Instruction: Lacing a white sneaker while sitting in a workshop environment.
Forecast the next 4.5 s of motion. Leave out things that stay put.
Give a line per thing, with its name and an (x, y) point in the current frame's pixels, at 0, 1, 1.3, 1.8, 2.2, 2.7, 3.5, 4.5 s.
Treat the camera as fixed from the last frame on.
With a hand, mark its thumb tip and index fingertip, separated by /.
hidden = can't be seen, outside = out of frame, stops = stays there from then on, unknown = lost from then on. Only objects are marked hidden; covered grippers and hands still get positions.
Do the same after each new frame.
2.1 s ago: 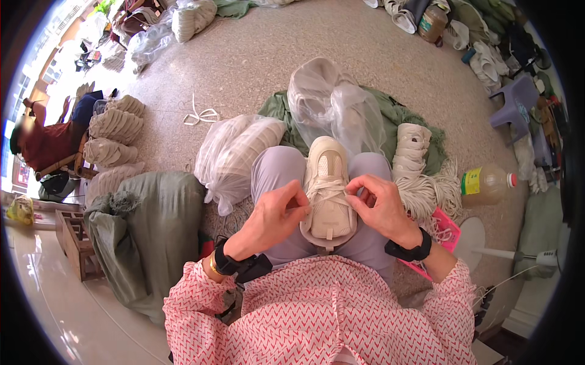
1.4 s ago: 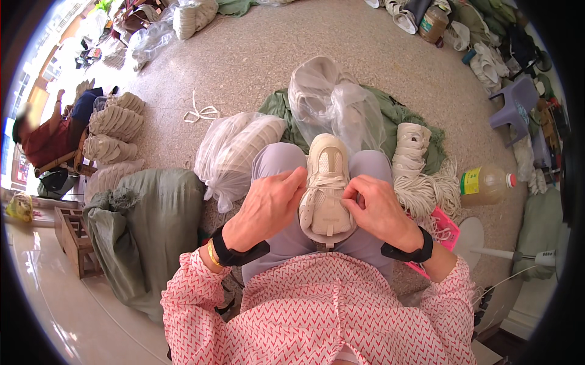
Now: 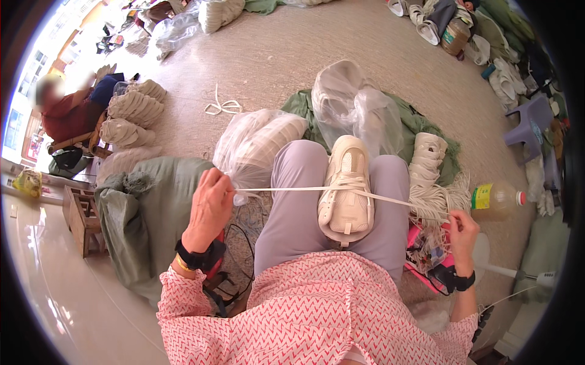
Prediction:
left hand: (231, 190)/(227, 189) (128, 180)/(124, 182) (119, 180)/(116, 181) (122, 141)/(121, 140) (248, 218)/(246, 219) (305, 206)/(298, 203) (315, 200)/(308, 199) (327, 185)/(318, 184)
right hand: (451, 218)/(452, 214) (488, 225)/(488, 222) (490, 233)/(491, 229) (483, 210)/(481, 215) (425, 217)/(420, 218) (378, 186)/(376, 177) (368, 190)/(367, 184) (370, 190)/(370, 184)

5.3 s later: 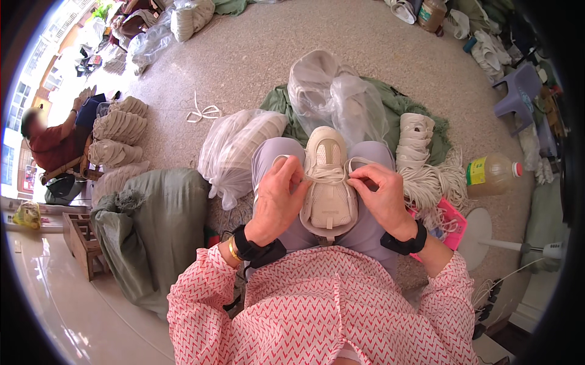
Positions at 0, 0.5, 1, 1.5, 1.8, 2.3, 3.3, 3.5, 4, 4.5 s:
white flat shoelace: (327, 174) (327, 174) (327, 174) (323, 176) (320, 177) (342, 191) (327, 184) stops
left hand: (308, 182)/(296, 178) (308, 183)/(302, 179) (310, 192)/(306, 182) (308, 192)/(307, 183) (308, 189)/(307, 181) (339, 202)/(340, 194) (223, 194)/(217, 194) (279, 186)/(274, 179) (297, 175)/(297, 168) (298, 177)/(300, 171)
right hand: (351, 181)/(355, 174) (354, 189)/(354, 179) (354, 193)/(350, 183) (323, 192)/(326, 188) (324, 187)/(328, 183) (365, 201)/(367, 200) (452, 186)/(448, 185) (390, 189)/(387, 185) (361, 194)/(362, 185) (384, 213)/(389, 216)

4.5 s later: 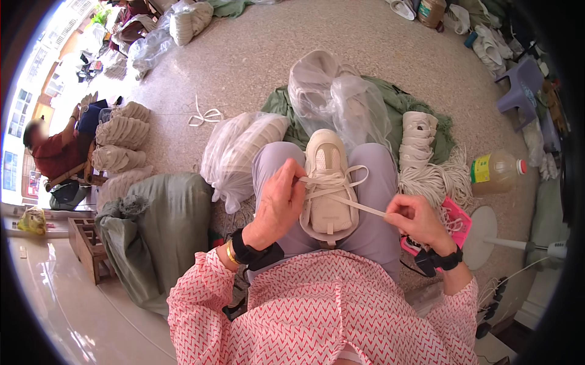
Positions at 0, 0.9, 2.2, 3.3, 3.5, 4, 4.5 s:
left hand: (299, 181)/(301, 175) (314, 198)/(304, 196) (278, 214)/(276, 203) (281, 203)/(276, 201) (259, 202)/(254, 201) (200, 204)/(196, 204) (148, 198)/(145, 198)
right hand: (387, 217)/(392, 219) (342, 188)/(347, 183) (360, 208)/(361, 201) (388, 199)/(388, 194) (407, 198)/(406, 192) (453, 194)/(449, 188) (472, 193)/(468, 189)

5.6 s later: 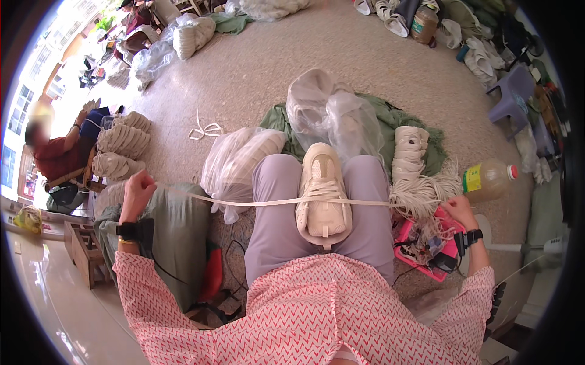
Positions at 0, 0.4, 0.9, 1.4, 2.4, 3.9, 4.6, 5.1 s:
left hand: (148, 183)/(146, 182) (195, 200)/(195, 202) (288, 213)/(286, 210) (291, 203)/(289, 202) (302, 198)/(299, 195) (307, 207)/(306, 199) (309, 205)/(309, 194) (324, 207)/(323, 206)
right hand: (449, 202)/(449, 208) (424, 190)/(417, 187) (360, 193)/(352, 185) (350, 193)/(347, 187) (345, 206)/(352, 196) (315, 206)/(318, 202) (350, 237)/(357, 234) (356, 209)/(359, 212)

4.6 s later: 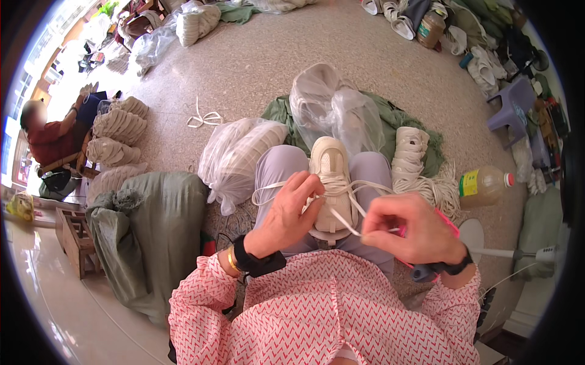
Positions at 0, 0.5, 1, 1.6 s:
left hand: (316, 199)/(317, 187) (333, 202)/(331, 201) (218, 199)/(215, 206) (309, 189)/(303, 186)
right hand: (362, 232)/(368, 230) (371, 204)/(373, 208) (455, 208)/(455, 213) (368, 204)/(368, 199)

